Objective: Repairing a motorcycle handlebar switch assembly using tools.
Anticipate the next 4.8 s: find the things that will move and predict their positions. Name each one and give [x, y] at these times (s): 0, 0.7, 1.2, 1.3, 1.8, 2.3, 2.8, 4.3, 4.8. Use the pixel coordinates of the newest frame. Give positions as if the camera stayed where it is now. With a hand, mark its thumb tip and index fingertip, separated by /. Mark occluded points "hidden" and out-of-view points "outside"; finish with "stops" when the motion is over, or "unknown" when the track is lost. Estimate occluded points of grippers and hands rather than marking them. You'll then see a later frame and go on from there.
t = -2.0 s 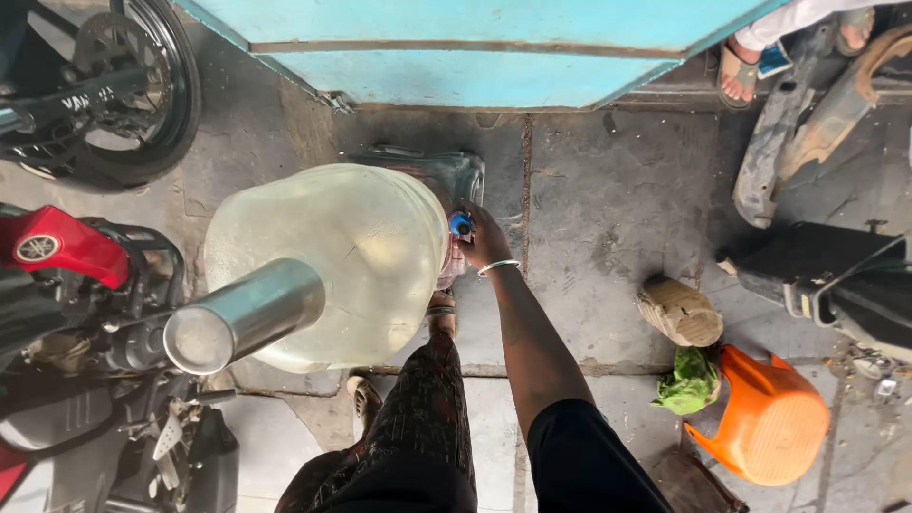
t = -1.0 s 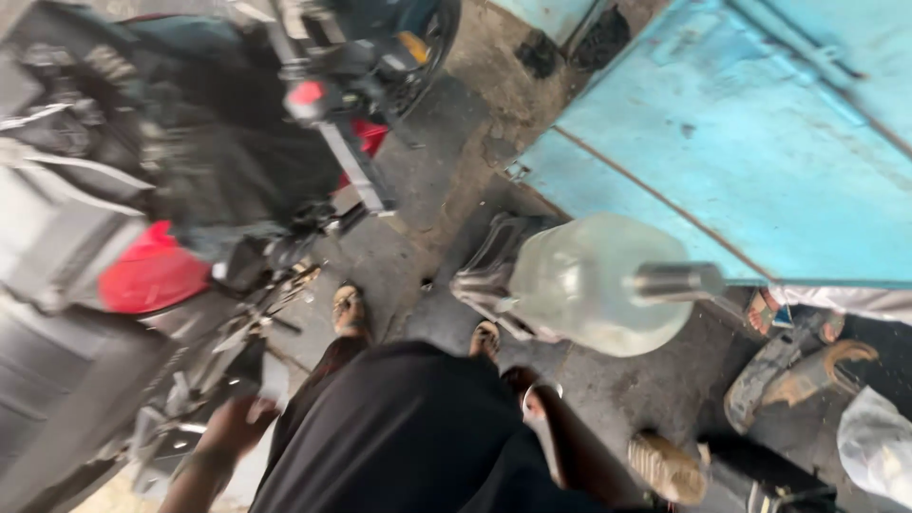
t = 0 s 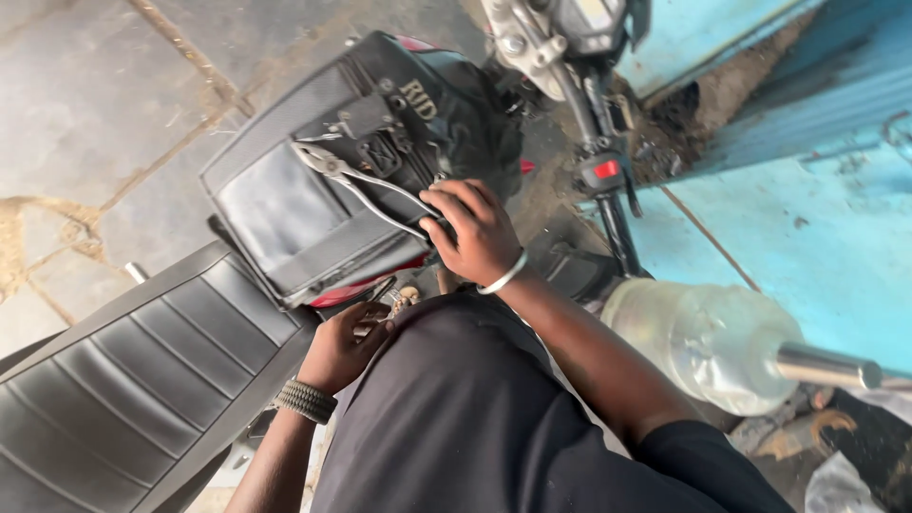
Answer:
black brake fluid reservoir assembly: [368, 117] [368, 117] [359, 95] [360, 68] [466, 440] outside [541, 440] [655, 256] [595, 225]
green and yellow screwdriver: hidden hidden hidden hidden [475, 464] [475, 464] [475, 464] outside outside
left hand: [391, 325]/[385, 308] [358, 248]/[349, 234] [370, 122]/[359, 74] [376, 103]/[362, 60] [465, 476]/[449, 393] outside/[411, 512] [547, 450]/[527, 411] [688, 233]/[673, 229] [627, 196]/[610, 193]
right hand: [426, 221]/[427, 193] [385, 155]/[388, 133] [482, 253]/[484, 245] [507, 309]/[509, 300] [486, 437]/[491, 431] [435, 412]/[431, 413] [497, 450]/[492, 456] outside outside

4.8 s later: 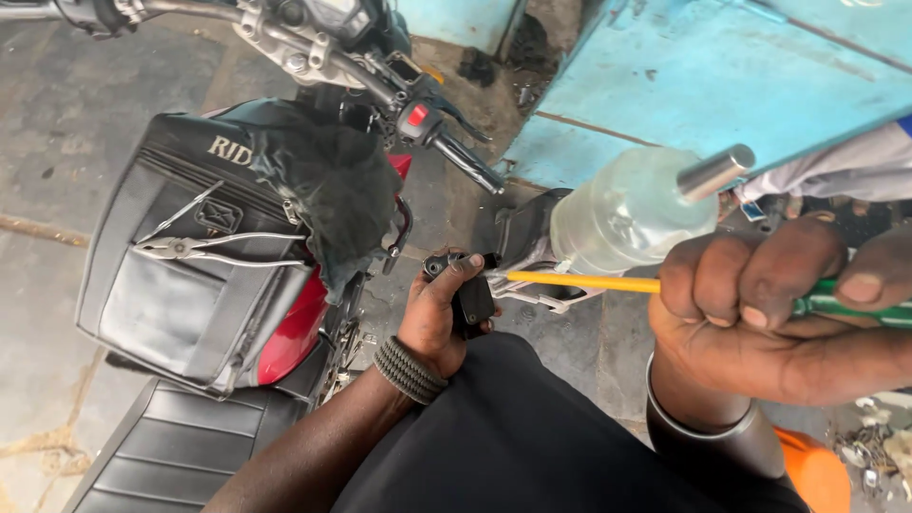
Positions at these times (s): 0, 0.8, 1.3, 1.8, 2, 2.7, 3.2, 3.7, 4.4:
black brake fluid reservoir assembly: [469, 295] [525, 224] [572, 217] [578, 226] [579, 227] [535, 248] [460, 298] [389, 302] [379, 300]
green and yellow screwdriver: [670, 286] [751, 78] [824, 63] [830, 81] [833, 112] [674, 68] [498, 110] [393, 115] [315, 147]
left hand: [476, 258]/[467, 257] [522, 180]/[509, 206] [569, 181]/[563, 201] [579, 192]/[577, 216] [579, 192]/[577, 216] [527, 213]/[538, 237] [440, 264]/[463, 274] [361, 275]/[376, 279] [352, 278]/[372, 280]
right hand: outside/[802, 302] outside/[850, 7] outside/[887, 75] outside outside outside [499, 149]/[477, 89] [395, 170]/[363, 133] [364, 180]/[331, 161]

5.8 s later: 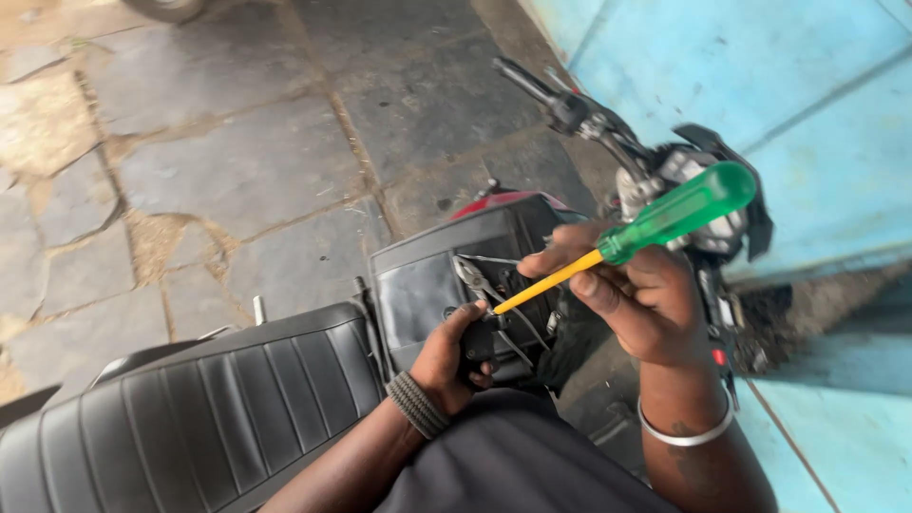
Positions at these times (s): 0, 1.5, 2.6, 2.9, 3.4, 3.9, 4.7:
black brake fluid reservoir assembly: [477, 338] [454, 329] [480, 335] [454, 343] [451, 347] [480, 330] [486, 330]
green and yellow screwdriver: [597, 256] [575, 236] [534, 297] [596, 282] [563, 283] [680, 325] [636, 331]
left hand: [480, 301]/[490, 324] [449, 294]/[464, 306] [488, 302]/[496, 310] [456, 310]/[470, 328] [435, 307]/[451, 328] [462, 280]/[479, 300] [485, 284]/[481, 305]
right hand: [572, 279]/[565, 232] [591, 243]/[578, 249] [510, 311]/[512, 303] [564, 284]/[565, 278] [559, 295]/[563, 283] outside/[829, 265] [839, 363]/[716, 300]

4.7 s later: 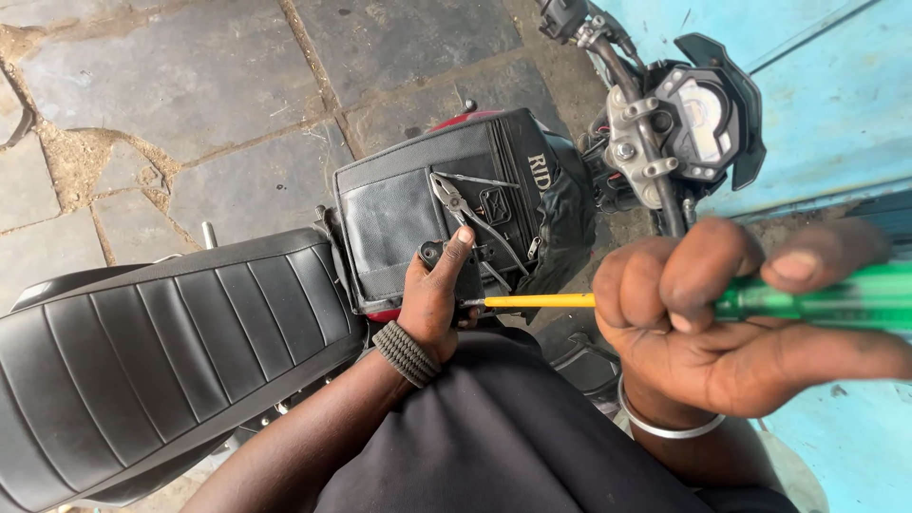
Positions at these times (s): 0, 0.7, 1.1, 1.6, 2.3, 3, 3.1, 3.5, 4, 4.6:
black brake fluid reservoir assembly: [466, 279] [469, 278] [472, 278] [475, 286] [470, 281] [475, 276] [474, 278] [479, 277] [483, 284] [487, 288]
green and yellow screwdriver: [656, 301] [664, 319] [661, 283] [666, 298] [655, 223] [679, 223] [682, 226] [691, 221] [694, 228] [725, 237]
left hand: [467, 229]/[460, 251] [467, 226]/[469, 248] [468, 226]/[468, 254] [460, 229]/[473, 263] [454, 224]/[473, 254] [465, 223]/[475, 252] [467, 224]/[474, 253] [472, 230]/[480, 257] [486, 236]/[489, 263] [494, 243]/[492, 269]
right hand: [905, 354]/[768, 272] outside/[861, 363] outside/[851, 300] outside/[831, 299] [606, 231]/[652, 150] [607, 253]/[620, 219] [615, 248]/[632, 205] [625, 252]/[639, 202] [632, 265]/[646, 204] [673, 263]/[682, 211]

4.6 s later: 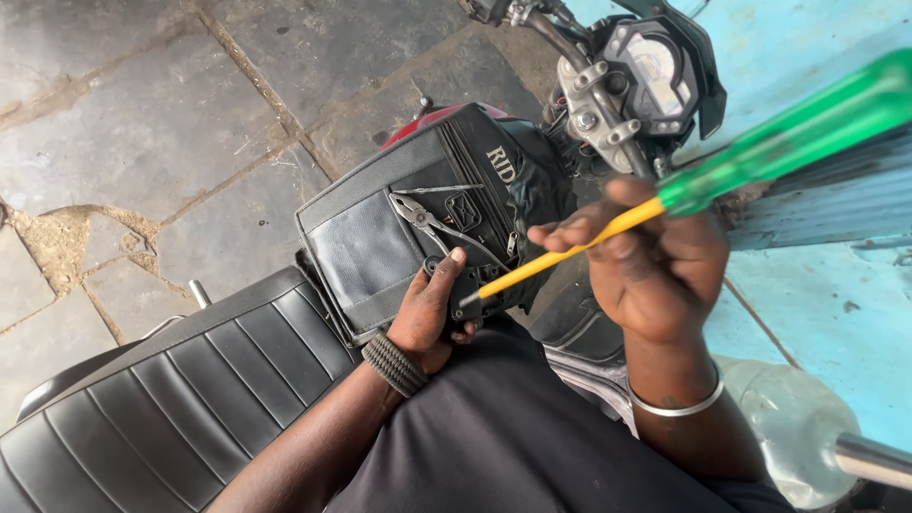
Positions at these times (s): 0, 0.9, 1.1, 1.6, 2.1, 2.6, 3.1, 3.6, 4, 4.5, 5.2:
black brake fluid reservoir assembly: [465, 292] [446, 260] [452, 250] [465, 281] [268, 327] [290, 322] [300, 316] [300, 316] [300, 316] [300, 316] hidden
green and yellow screwdriver: [657, 208] [476, 259] [484, 252] [516, 273] [573, 257] [540, 248] [535, 253] [536, 253] [531, 257] [541, 256] outside
left hand: [456, 250]/[462, 275] [425, 235]/[424, 236] [441, 227]/[434, 233] [460, 255]/[440, 256] [287, 330]/[253, 329] [304, 317]/[272, 334] [270, 313]/[231, 331] [463, 242]/[454, 216] [458, 246]/[462, 222] [469, 245]/[477, 210] [579, 206]/[558, 169]
right hand: [615, 242]/[610, 191] [451, 280]/[474, 273] [466, 279]/[473, 267] [499, 281]/[503, 279] [541, 267]/[546, 260] [506, 256]/[509, 248] [508, 257]/[509, 251] [518, 260]/[520, 255] [517, 265]/[521, 259] [543, 262]/[547, 250] outside

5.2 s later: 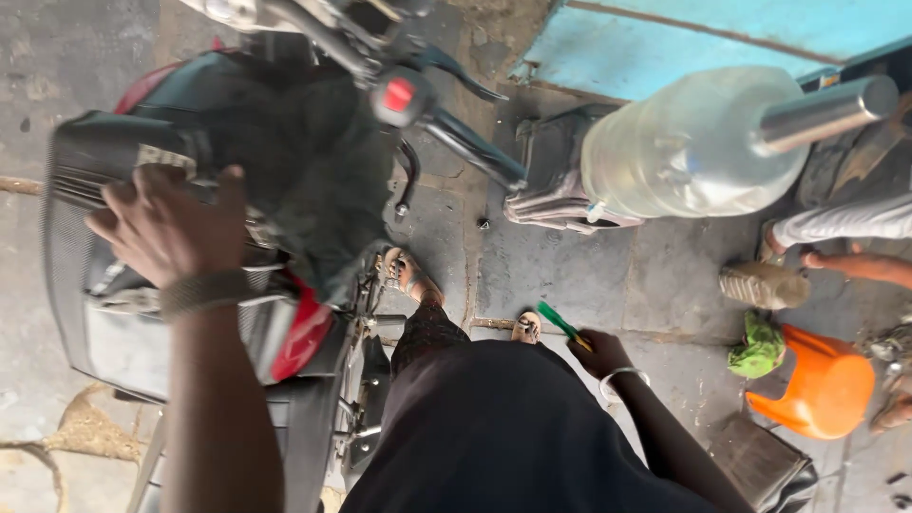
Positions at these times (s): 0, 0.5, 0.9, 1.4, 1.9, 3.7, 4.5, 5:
green and yellow screwdriver: [574, 336] [611, 315] [567, 300] [545, 244] stops
dark cloth rag: [299, 164] [239, 165] [432, 268] [508, 289] [529, 312] [354, 111] [389, 145] [453, 175]
small black and metal part: [483, 224] [483, 224] [483, 224] [483, 224] [483, 224] hidden hidden [377, 135]
left hand: [228, 171]/[164, 175] [247, 230]/[239, 222] [412, 247]/[407, 238] [521, 225]/[520, 225] [499, 215]/[497, 211] [381, 299]/[379, 299] [358, 260]/[354, 260] [384, 182]/[379, 181]
right hand: [568, 341]/[573, 338] [615, 327]/[608, 333] [564, 303]/[565, 303] [523, 278]/[524, 281] [551, 315]/[540, 308] [306, 99]/[304, 98] [369, 125]/[362, 113] [455, 144]/[443, 136]

